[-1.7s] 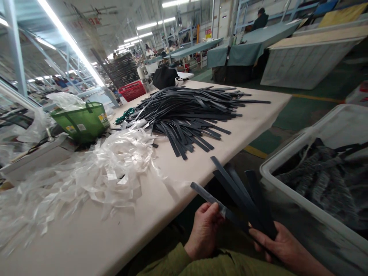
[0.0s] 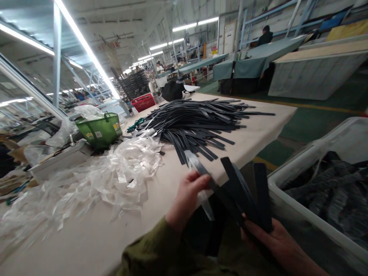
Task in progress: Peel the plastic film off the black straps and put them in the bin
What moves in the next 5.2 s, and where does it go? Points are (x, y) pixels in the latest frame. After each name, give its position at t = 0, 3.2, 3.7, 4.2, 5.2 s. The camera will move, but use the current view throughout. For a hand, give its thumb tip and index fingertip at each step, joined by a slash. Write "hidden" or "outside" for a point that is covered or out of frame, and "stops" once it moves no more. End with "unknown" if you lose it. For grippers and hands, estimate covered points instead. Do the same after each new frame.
bunch of black straps: (250, 198) (336, 246) (341, 222) (306, 195) hidden
black strap: (223, 198) (241, 232) (235, 267) (256, 228) outside
clear plastic film sleeve: (197, 169) (225, 211) (235, 267) (248, 249) outside
left hand: (213, 179)/(214, 179) (218, 191)/(218, 188) (219, 188)/(222, 187) (262, 229)/(261, 216) (232, 221)/(226, 207)
right hand: (244, 220)/(244, 235) (291, 255)/(285, 265) (287, 228)/(277, 228) (269, 201)/(257, 198) outside

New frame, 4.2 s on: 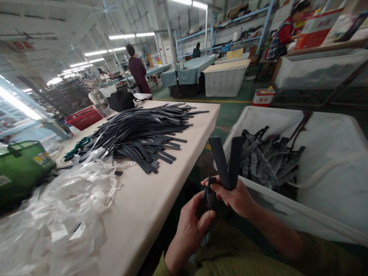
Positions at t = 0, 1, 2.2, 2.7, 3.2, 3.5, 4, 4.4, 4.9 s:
bunch of black straps: (229, 169) (346, 111) (282, 178) (215, 180) (182, 208) (195, 186) (198, 185) (164, 198) (146, 208)
black strap: (208, 211) (276, 182) (246, 190) hidden hidden hidden hidden hidden hidden
black strap: hidden hidden hidden hidden (160, 210) (184, 192) (188, 188) (148, 208) (134, 219)
clear plastic film sleeve: (206, 234) (276, 182) (246, 190) hidden hidden hidden hidden hidden hidden
clear plastic film sleeve: hidden hidden hidden hidden hidden hidden (107, 182) (133, 218) (141, 234)
left hand: (212, 209)/(211, 198) (196, 212)/(191, 201) unknown
right hand: (210, 184)/(205, 184) (311, 108)/(310, 102) (266, 152)/(266, 153) (213, 192)/(207, 195) (185, 227)/(192, 236) (192, 202)/(199, 217) (194, 195)/(199, 214) (159, 209)/(163, 212) (143, 220)/(149, 235)

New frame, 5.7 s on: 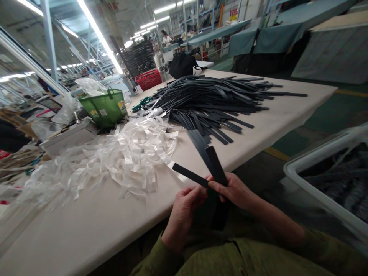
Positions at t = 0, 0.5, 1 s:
bunch of black straps: (214, 165) (252, 182) (247, 180)
black strap: (193, 176) (223, 193) (220, 190)
left hand: (201, 187)/(203, 190) (196, 174)/(196, 178) (196, 174)/(196, 178)
right hand: (208, 184)/(206, 184) (243, 206)/(241, 206) (240, 203)/(238, 203)

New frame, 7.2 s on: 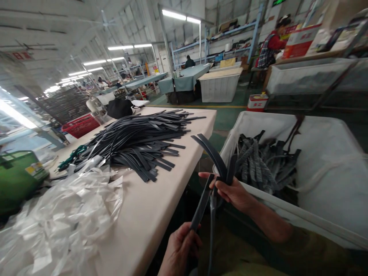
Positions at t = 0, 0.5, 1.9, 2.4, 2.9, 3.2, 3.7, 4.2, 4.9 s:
bunch of black straps: (223, 165) (237, 169) hidden hidden hidden (164, 198) (138, 196) (139, 193) (147, 183)
black strap: (202, 207) (220, 210) hidden hidden hidden hidden hidden hidden hidden
clear plastic film sleeve: (212, 219) (220, 213) hidden hidden hidden hidden hidden hidden hidden
clear plastic film sleeve: hidden hidden hidden hidden (111, 205) (123, 215) (140, 228) (152, 232) (161, 226)
left hand: (193, 229)/(200, 229) (218, 219)/(222, 231) (202, 228)/(203, 222) (139, 213)/(142, 210) (113, 217)/(115, 219) (126, 223)/(126, 228) (146, 229)/(148, 231) (160, 232)/(166, 230) (174, 233)/(179, 236)
right hand: (216, 182)/(211, 188) (222, 191)/(218, 195) unknown

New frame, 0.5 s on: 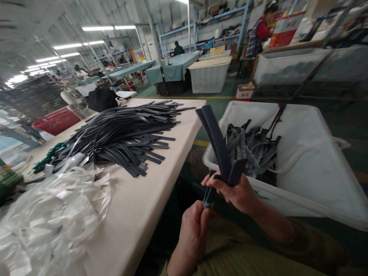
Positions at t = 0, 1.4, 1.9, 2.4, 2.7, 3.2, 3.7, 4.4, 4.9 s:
bunch of black straps: (224, 157) hidden hidden hidden (154, 191) (126, 191) (126, 188) (135, 178) (195, 200)
clear plastic film sleeve: hidden hidden hidden (97, 203) (109, 212) (130, 223) (142, 225) (151, 218) (142, 205)
left hand: (206, 206)/(210, 216) (192, 215)/(193, 209) (128, 208)/(131, 204) (100, 214)/(103, 216) (113, 220)/(115, 224) (134, 223)/(138, 224) (150, 224)/(156, 221) (164, 224)/(170, 225) (157, 211)/(162, 211)

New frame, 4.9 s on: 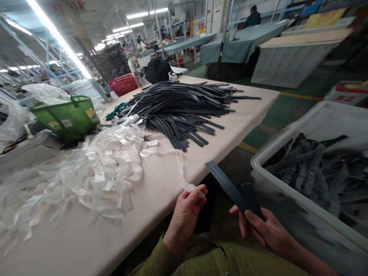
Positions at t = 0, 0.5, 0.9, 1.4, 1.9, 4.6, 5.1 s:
bunch of black straps: (239, 198) (221, 204) (250, 211) (242, 213) (244, 212) hidden hidden
black strap: hidden hidden (235, 206) (229, 208) (228, 203) (214, 202) (218, 201)
clear plastic film sleeve: (184, 176) (193, 180) (189, 176) (192, 178) (194, 177) (189, 180) (193, 181)
left hand: (199, 188)/(200, 189) (217, 197)/(215, 196) (208, 189)/(206, 192) (211, 191)/(210, 196) (206, 191)/(210, 195) (252, 233)/(250, 228) (266, 245)/(265, 229)
right hand: (241, 208)/(229, 212) (227, 217)/(223, 225) (256, 220)/(263, 241) (247, 220)/(258, 240) (248, 218)/(259, 237) unknown

